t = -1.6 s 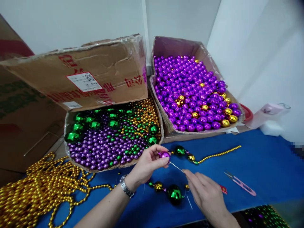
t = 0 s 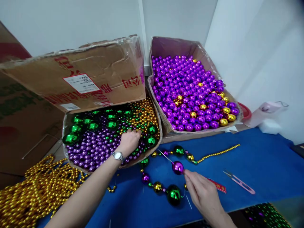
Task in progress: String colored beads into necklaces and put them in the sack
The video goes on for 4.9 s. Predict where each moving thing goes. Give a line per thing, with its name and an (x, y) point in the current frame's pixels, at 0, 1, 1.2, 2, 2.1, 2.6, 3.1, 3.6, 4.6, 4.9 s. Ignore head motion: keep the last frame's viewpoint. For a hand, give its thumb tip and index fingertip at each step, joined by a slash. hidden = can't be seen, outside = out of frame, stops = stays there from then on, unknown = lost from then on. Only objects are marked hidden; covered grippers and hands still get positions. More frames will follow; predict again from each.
long beading needle: (169, 160) (169, 159) (171, 160) (179, 151) (181, 152) (185, 149) (182, 148) (183, 147) (184, 147) (173, 153)
large purple bead: (178, 168) (176, 166) (176, 165) (189, 162) (190, 163) (194, 161) (191, 160) (192, 159) (192, 160) (182, 165)
small green bead: hidden (156, 145) (164, 151) (182, 154) (184, 155) (187, 152) (185, 152) (185, 150) (186, 151) (175, 156)
large gold bead: hidden hidden hidden hidden hidden (196, 112) (196, 112) (193, 113) (182, 119) (164, 137)
left hand: (137, 137)/(140, 136) (155, 143)/(158, 142) (163, 148)/(165, 145) (194, 114)/(196, 113) (194, 114)/(196, 112) (188, 116)/(191, 113) (192, 114)/(195, 110) (192, 113)/(197, 112) (181, 119)/(181, 116) (161, 133)/(165, 131)
right hand: (188, 180)/(183, 172) (187, 178)/(180, 171) (187, 177)/(180, 172) (197, 174)/(191, 171) (199, 174)/(193, 171) (202, 174)/(196, 171) (200, 171)/(194, 169) (200, 169)/(193, 166) (200, 174)/(193, 169) (192, 180)/(185, 173)

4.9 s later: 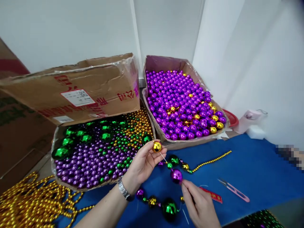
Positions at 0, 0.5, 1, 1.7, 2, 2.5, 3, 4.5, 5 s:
long beading needle: (167, 163) (165, 166) (166, 168) (169, 169) (166, 169) (162, 171) stops
large purple bead: (176, 175) (174, 178) (173, 176) (178, 182) (176, 181) stops
small green bead: (170, 166) (167, 168) (165, 167) (173, 174) (170, 174) (167, 174) stops
large gold bead: (157, 147) (155, 151) (159, 159) (167, 167) (164, 167) (159, 168) stops
left hand: (154, 143)/(159, 141) (153, 148)/(157, 146) (157, 158)/(159, 152) (142, 159)/(144, 152) (123, 151)/(128, 153) (141, 154)/(144, 152) (133, 148)/(135, 147) (142, 156)/(144, 154) (143, 157)/(146, 156)
right hand: (186, 190)/(179, 184) (184, 192)/(177, 186) (182, 190)/(176, 183) (182, 185)/(178, 175) (181, 184)/(178, 176) (179, 183)/(176, 175) stops

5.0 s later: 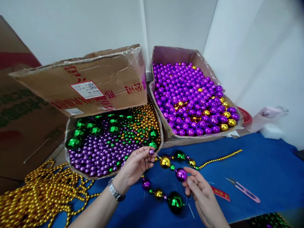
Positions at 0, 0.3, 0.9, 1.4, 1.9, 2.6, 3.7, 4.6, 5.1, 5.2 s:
long beading needle: (169, 165) (169, 165) (169, 171) (170, 160) (176, 151) (200, 134) (208, 142) (166, 167) (167, 168) (168, 170)
multicolored bead necklace: (175, 203) (175, 203) (175, 203) (175, 203) (175, 203) (178, 202) (138, 194) stops
large purple bead: (181, 175) (182, 175) (177, 178) hidden hidden hidden (156, 197) stops
small green bead: (172, 168) (173, 168) (172, 173) hidden hidden hidden (165, 200) stops
large gold bead: (165, 163) (165, 162) (166, 169) (172, 171) (180, 175) (183, 182) (172, 198) stops
small light purple bead: (152, 152) (152, 154) (162, 163) hidden hidden (188, 177) (179, 191) stops
large green bead: (153, 145) (153, 145) (153, 145) (153, 145) (153, 145) (153, 145) (153, 144) (147, 150) (148, 153) (150, 156)
left hand: (151, 151)/(154, 150) (151, 151)/(155, 150) (161, 161)/(161, 163) (165, 150)/(165, 150) (153, 145)/(152, 142) (191, 191)/(190, 182) (157, 145)/(154, 140) (142, 140)/(153, 144) (145, 142)/(156, 149) (149, 145)/(158, 151)
right hand: (189, 177)/(184, 169) (189, 176)/(185, 168) (182, 179)/(177, 171) (179, 172)/(172, 165) (184, 171)/(178, 167) (201, 158)/(194, 153) (207, 168)/(203, 160) (183, 189)/(176, 183) stops

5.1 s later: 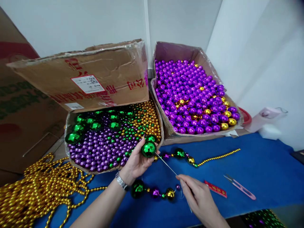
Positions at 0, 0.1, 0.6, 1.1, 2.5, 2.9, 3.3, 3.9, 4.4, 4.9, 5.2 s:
long beading needle: (167, 165) (168, 166) (170, 173) (168, 159) (171, 166) (175, 157) (184, 153) (179, 146) (179, 148) (171, 153) (168, 153)
large green bead: (149, 149) (151, 152) (162, 165) (174, 167) (170, 168) (173, 173) (178, 179) stops
large purple bead: hidden hidden hidden hidden hidden hidden hidden hidden hidden (158, 134) (153, 138)
left hand: (146, 139)/(157, 146) (150, 142)/(159, 148) (166, 162)/(169, 157) (145, 139)/(146, 137) (164, 158)/(164, 156) (171, 157)/(172, 158) (191, 143)/(188, 146) (173, 118)/(176, 115) (178, 117)/(182, 115) (158, 132)/(159, 128) (152, 135)/(156, 132)
right hand: (183, 184)/(176, 179) (184, 183)/(176, 177) (181, 183)/(174, 179) (184, 179)/(180, 181) (181, 178)/(177, 175) (182, 172)/(177, 161) (185, 169)/(181, 166) (184, 167)/(179, 163) (187, 167)/(181, 165) (183, 172)/(177, 168) (182, 173)/(176, 169)

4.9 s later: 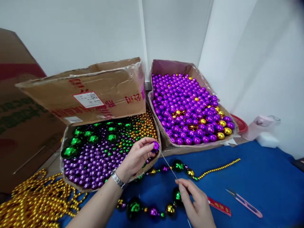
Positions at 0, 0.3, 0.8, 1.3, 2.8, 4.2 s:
long beading needle: (169, 166) (166, 166) (166, 175) (165, 179) (161, 172) (161, 171)
large purple bead: (155, 147) (150, 151) (152, 161) (153, 167) (168, 181) (168, 180)
left hand: (155, 145)/(156, 140) (149, 148)/(153, 144) (156, 163)/(157, 154) (156, 168)/(156, 163) (138, 152)/(140, 150) (147, 155)/(149, 152)
right hand: (181, 187)/(175, 183) (180, 189)/(174, 184) (180, 192)/(173, 185) (179, 194)/(171, 188) (178, 193)/(173, 190) (178, 192)/(172, 188)

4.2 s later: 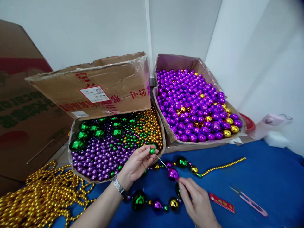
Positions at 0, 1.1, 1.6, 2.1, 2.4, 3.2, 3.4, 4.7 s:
long beading needle: (165, 166) hidden hidden (172, 160) (167, 162) (158, 167) (158, 167) (154, 168)
large purple bead: (173, 175) hidden hidden (180, 172) (176, 175) (169, 180) (168, 179) (165, 182)
small green bead: (152, 151) hidden hidden (174, 163) (170, 165) (162, 171) (160, 170) (159, 175)
large gold bead: hidden hidden hidden (163, 138) (160, 147) (146, 153) (147, 156) (154, 168)
left hand: (152, 149)/(154, 147) (186, 112)/(186, 110) (191, 104)/(189, 101) (161, 136)/(166, 132) (157, 146)/(160, 140) (150, 157)/(148, 148) (149, 159)/(152, 152) (141, 157)/(145, 146)

